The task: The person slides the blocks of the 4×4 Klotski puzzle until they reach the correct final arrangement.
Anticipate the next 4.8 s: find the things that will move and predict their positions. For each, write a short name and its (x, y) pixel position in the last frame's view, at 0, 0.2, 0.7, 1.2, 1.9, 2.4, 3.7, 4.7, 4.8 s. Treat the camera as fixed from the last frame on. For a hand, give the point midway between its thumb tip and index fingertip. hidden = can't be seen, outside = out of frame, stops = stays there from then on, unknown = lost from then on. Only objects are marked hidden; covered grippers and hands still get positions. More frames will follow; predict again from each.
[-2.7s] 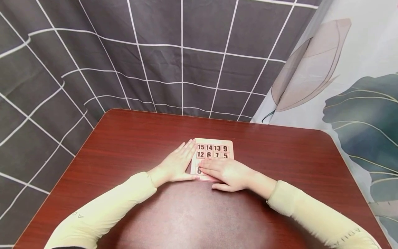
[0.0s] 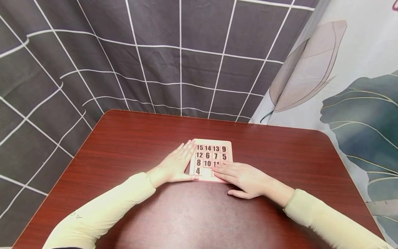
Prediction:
number 1 tile: hidden hidden hidden (225, 165) (225, 165) (225, 165) (225, 173) stops
right hand: (223, 183) (219, 183) (215, 182) (232, 183) (224, 183) (233, 175) (231, 170) (232, 176) (232, 173)

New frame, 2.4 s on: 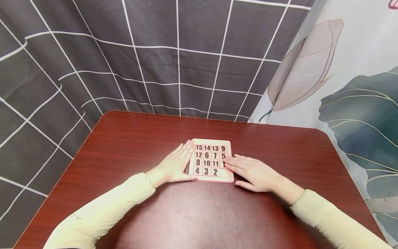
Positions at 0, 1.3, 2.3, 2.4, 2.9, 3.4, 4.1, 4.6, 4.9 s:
number 1 tile: (224, 165) (224, 173) stops
right hand: (232, 175) (230, 169) (231, 176) (231, 173) (230, 160) (230, 166) (225, 161) (223, 159) (228, 159)

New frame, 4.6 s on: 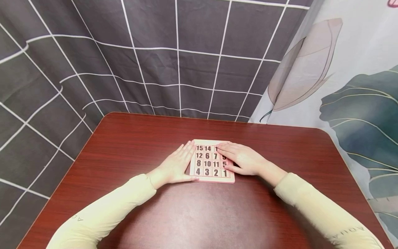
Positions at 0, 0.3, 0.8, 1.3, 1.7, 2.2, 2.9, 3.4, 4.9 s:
right hand: (223, 159) (229, 160) (221, 159) (215, 159) (222, 159) (216, 158) (209, 158) (214, 158) (207, 160)

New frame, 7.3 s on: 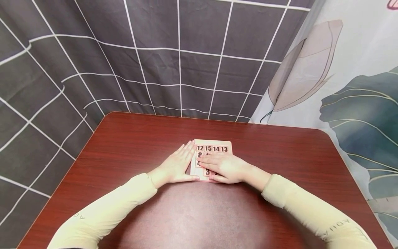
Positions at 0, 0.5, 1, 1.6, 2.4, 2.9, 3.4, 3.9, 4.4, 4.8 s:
number 3 tile: (208, 172) (207, 172) (202, 172) (199, 171) stops
right hand: (207, 171) (214, 180) (211, 181) (214, 181) (215, 182) (223, 181) (232, 184) (223, 183) (230, 176) (233, 178)

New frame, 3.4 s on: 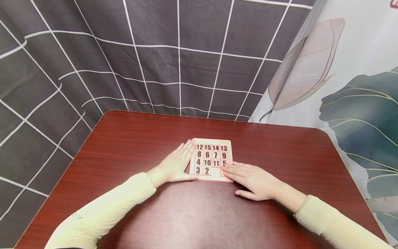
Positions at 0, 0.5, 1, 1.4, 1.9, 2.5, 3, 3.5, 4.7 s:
number 5 tile: (225, 163) (225, 163) (224, 163) (224, 166) (225, 172) stops
number 9 tile: (224, 156) (224, 156) (224, 156) (224, 156) (224, 156) (224, 155) (224, 163) stops
number 13 tile: (224, 148) (224, 148) (224, 148) (224, 148) (224, 148) (224, 148) (224, 148) (224, 148) (224, 156)
right hand: (231, 183) (223, 183) (230, 176) (232, 177) (234, 183) (230, 167) (232, 175) (230, 169) (231, 166)

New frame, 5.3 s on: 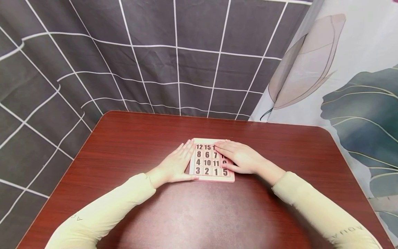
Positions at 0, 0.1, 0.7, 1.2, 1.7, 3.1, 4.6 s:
number 14 tile: (216, 147) (216, 147) (224, 148) hidden hidden hidden hidden
right hand: (221, 158) (221, 158) (230, 159) (220, 157) (216, 158) (207, 155) (207, 162)

